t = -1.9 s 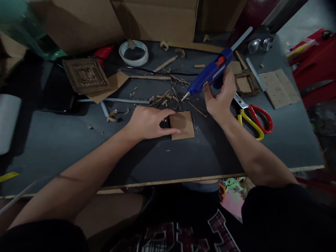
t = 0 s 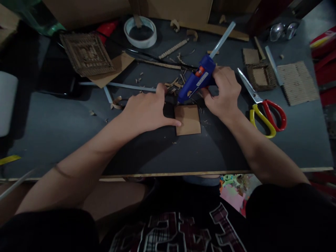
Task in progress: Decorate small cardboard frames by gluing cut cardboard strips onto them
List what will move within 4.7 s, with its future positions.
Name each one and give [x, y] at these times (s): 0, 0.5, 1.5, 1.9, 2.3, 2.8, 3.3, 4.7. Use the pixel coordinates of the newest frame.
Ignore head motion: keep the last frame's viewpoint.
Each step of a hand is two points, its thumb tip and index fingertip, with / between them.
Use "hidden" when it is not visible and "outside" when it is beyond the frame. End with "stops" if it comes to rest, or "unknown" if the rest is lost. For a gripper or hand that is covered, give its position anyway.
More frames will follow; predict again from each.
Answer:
blue hot glue gun: [198, 79] [199, 78] [225, 75] [220, 74] [219, 75] [219, 75] [219, 76] [211, 50]
left hand: [181, 124]/[165, 93] [180, 124]/[165, 91] [180, 123]/[163, 90] [180, 124]/[163, 89] [180, 124]/[164, 90] [180, 123]/[164, 89] [181, 123]/[164, 90] [156, 84]/[159, 68]
right hand: [199, 88]/[199, 74] [200, 86]/[200, 73] [223, 77]/[224, 53] [217, 78]/[217, 55] [215, 80]/[216, 59] [218, 76]/[218, 57] [220, 76]/[216, 59] [205, 59]/[212, 63]

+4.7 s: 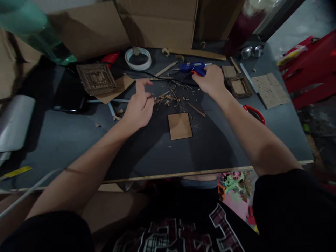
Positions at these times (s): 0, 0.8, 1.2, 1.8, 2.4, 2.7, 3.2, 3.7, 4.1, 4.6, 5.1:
left hand: [152, 97]/[153, 85] [174, 114]/[177, 108] [172, 110]/[169, 111] [170, 110]/[167, 112] [170, 111]/[169, 114] [171, 112]/[167, 112] [174, 114]/[168, 114] [172, 119]/[170, 111] [174, 126]/[169, 115] [173, 125]/[171, 115] [172, 120]/[170, 113]
right hand: [192, 75]/[197, 78] [183, 111]/[181, 110] [184, 110]/[183, 110] [185, 109]/[183, 110] [185, 110]/[183, 110] [185, 109]/[182, 111] [185, 111]/[184, 113] stops

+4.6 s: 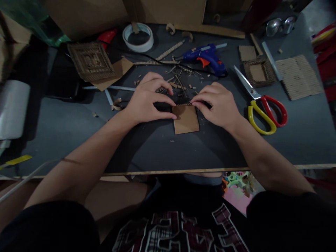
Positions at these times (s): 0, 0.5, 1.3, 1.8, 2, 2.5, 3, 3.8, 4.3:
left hand: [178, 118]/[175, 106] [177, 112]/[174, 104] [177, 114]/[178, 105] [177, 114]/[180, 106] [177, 113]/[181, 106] [178, 114]/[180, 107] [177, 116]/[180, 106] [177, 118]/[180, 108] [178, 125]/[178, 102]

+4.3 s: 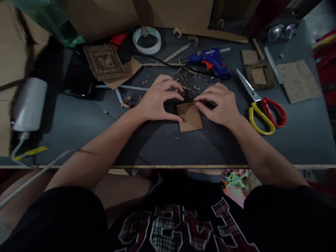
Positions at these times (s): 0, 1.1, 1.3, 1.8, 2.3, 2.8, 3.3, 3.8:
plain cardboard square: [190, 117] [192, 100] [189, 105] [182, 103] [181, 101] [183, 103] [186, 105] [185, 106]
short corrugated cardboard strip: [187, 104] [197, 88] [195, 94] [197, 98] [192, 90] [193, 93] [196, 96] [195, 97]
thin cardboard sliver: hidden hidden hidden [207, 101] [204, 98] [200, 95] stops
left hand: [182, 124]/[183, 102] [194, 104]/[188, 108] [196, 104]/[186, 111] [184, 101]/[184, 94] [181, 104]/[182, 84] [184, 110]/[190, 90] [187, 114]/[191, 91] [188, 114]/[193, 92]
right hand: [195, 104]/[193, 102] [189, 113]/[195, 86] [202, 97]/[202, 82] [198, 102]/[201, 87] [213, 94]/[210, 92] [197, 100]/[197, 111] stops

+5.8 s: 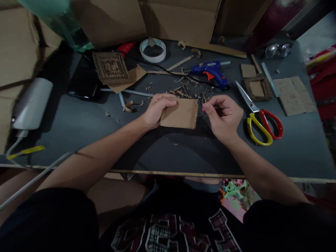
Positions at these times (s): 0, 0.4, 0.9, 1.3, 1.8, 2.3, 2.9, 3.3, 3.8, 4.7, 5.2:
plain cardboard square: [179, 113] [184, 111] [184, 117] [184, 118] [185, 118] [184, 117] [186, 108] [188, 110] [197, 99] [188, 110] [190, 110]
short corrugated cardboard strip: [196, 114] [200, 108] [200, 117] [200, 118] [200, 118] [201, 117] [202, 102] [204, 101] [205, 87] [189, 106] [189, 105]
left hand: [175, 101]/[173, 108] [182, 103]/[174, 110] [185, 109]/[174, 116] [184, 110]/[174, 116] [184, 111]/[175, 117] [183, 109]/[173, 115] [185, 103]/[171, 113] [186, 111]/[174, 118] [190, 108]/[182, 113] [188, 117]/[185, 106] [188, 116]/[191, 108]
right hand: [203, 103]/[204, 107] [205, 97]/[202, 100] [200, 102]/[200, 112] [197, 103]/[200, 112] [199, 103]/[200, 111] [202, 104]/[201, 111] [212, 100]/[211, 97] [204, 106]/[204, 106] [213, 106]/[215, 89] [200, 116]/[191, 110] [201, 114]/[192, 107]

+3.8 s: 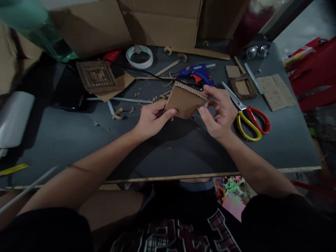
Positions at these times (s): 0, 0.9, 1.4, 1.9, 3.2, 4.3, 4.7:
blue hot glue gun: [197, 74] [197, 74] [197, 74] [197, 74] [229, 72] [216, 80] [216, 80]
plain cardboard square: [185, 101] [177, 113] [179, 112] [181, 111] [177, 108] [175, 109] [174, 108]
short corrugated cardboard strip: [191, 90] [178, 109] [178, 107] [181, 107] [178, 97] [175, 97] [174, 96]
left hand: [179, 110]/[172, 116] [179, 120]/[174, 109] [178, 118]/[181, 110] [179, 117]/[181, 110] [176, 108]/[171, 109] stops
right hand: [201, 107]/[201, 90] [190, 118]/[180, 112] [190, 116]/[181, 110] [189, 116]/[185, 105] [212, 88]/[219, 78] [203, 94]/[212, 79] [205, 94]/[213, 78]

